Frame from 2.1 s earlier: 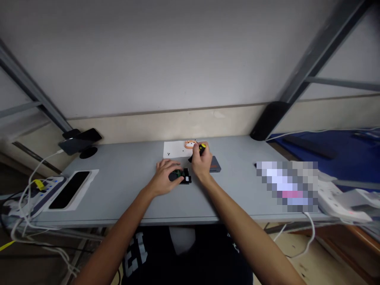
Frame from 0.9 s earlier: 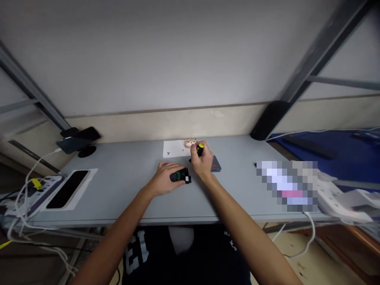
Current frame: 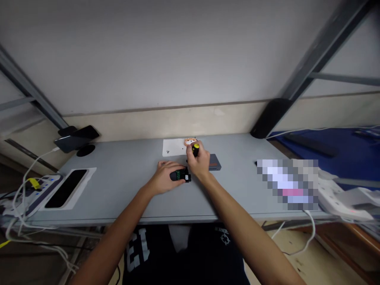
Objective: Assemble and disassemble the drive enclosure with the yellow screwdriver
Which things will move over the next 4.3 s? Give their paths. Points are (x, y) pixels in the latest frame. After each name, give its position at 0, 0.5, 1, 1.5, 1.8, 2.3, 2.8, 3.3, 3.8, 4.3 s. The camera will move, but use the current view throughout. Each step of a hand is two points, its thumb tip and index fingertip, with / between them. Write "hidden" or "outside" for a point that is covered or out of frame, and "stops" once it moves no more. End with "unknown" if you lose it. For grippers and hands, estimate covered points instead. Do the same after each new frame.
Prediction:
right hand: (188, 146)/(190, 149) (185, 144)/(187, 148) (184, 144)/(187, 147) (195, 138)/(185, 145) (189, 143)/(189, 150) (192, 141)/(189, 146) (198, 135)/(188, 143) (195, 139)/(194, 145) (189, 143)/(193, 146) (195, 137)/(185, 137)

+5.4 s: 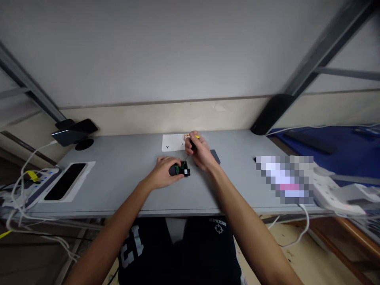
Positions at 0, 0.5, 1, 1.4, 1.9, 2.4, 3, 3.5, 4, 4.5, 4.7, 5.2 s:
right hand: (192, 133)/(191, 139) (192, 134)/(194, 140) (193, 134)/(192, 140) (199, 129)/(193, 137) (193, 134)/(197, 141) (193, 135)/(194, 139) (199, 131)/(190, 136) (191, 135)/(192, 140) (191, 135)/(190, 140) (199, 129)/(189, 134) (193, 133)/(193, 139) (197, 130)/(186, 136)

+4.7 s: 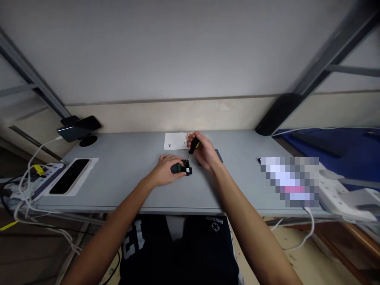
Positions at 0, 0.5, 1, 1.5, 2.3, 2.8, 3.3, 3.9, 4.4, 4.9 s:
yellow and black screwdriver: (193, 146) (194, 143) (197, 145) (192, 147) (194, 145) (194, 142) (198, 139) (202, 137) (196, 136) (188, 141)
left hand: (185, 174)/(184, 168) (185, 174)/(183, 168) (186, 175)/(184, 168) (186, 174)/(186, 163) (185, 174)/(184, 167) (186, 173)/(184, 169) (186, 174)/(185, 169) (185, 170)/(187, 168) (170, 154)/(172, 154) (170, 154)/(170, 154)
right hand: (196, 131)/(196, 138) (200, 129)/(189, 134) (196, 133)/(195, 141) (195, 134)/(192, 140) (195, 131)/(191, 135) (200, 129)/(192, 132) unknown

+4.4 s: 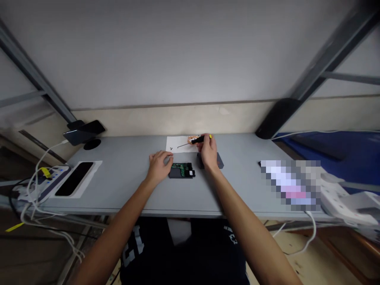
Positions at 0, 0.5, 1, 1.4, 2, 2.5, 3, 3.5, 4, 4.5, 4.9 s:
yellow and black screwdriver: (197, 140) (189, 145) (190, 145) (189, 145) (189, 148) (188, 149) (181, 150) (173, 147) (176, 149) (179, 147) (182, 146)
left hand: (172, 158)/(174, 157) (171, 158)/(172, 158) (171, 158)/(172, 157) (171, 158)/(173, 157) (168, 157)/(173, 158) (172, 162)/(174, 166) stops
right hand: (207, 133)/(202, 138) (198, 135)/(193, 140) (198, 135)/(193, 140) (197, 136)/(193, 140) (195, 137)/(192, 142) (192, 139)/(190, 143) (181, 143)/(181, 146) (166, 141)/(173, 143) (177, 136)/(173, 139) (182, 133)/(176, 136) (185, 132)/(178, 137)

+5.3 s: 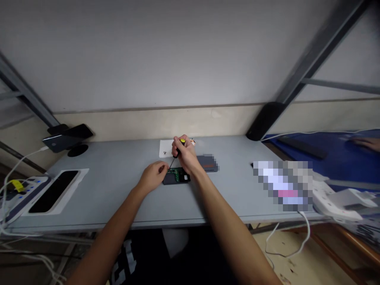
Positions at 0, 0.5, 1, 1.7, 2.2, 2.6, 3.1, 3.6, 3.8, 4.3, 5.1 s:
right hand: (175, 137)/(179, 142) (171, 142)/(170, 145) (175, 140)/(169, 146) (177, 136)/(168, 141) (180, 135)/(172, 141) (176, 138)/(175, 146) (175, 138)/(177, 144) (173, 138)/(174, 143) (176, 137)/(173, 140) (173, 139)/(175, 144) (175, 138)/(167, 142)

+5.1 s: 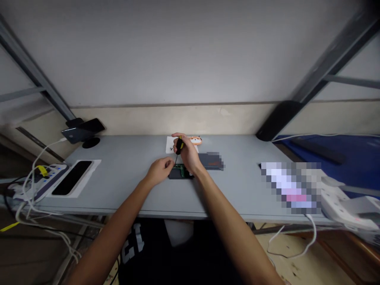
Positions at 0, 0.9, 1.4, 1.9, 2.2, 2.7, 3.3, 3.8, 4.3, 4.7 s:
right hand: (183, 135)/(175, 139) (178, 138)/(178, 140) (183, 134)/(177, 133) (188, 133)/(180, 134) (182, 137)/(182, 139) (181, 138)/(181, 142) (186, 134)/(180, 136) (193, 131)/(186, 139) (185, 136)/(184, 140) (185, 136)/(181, 134)

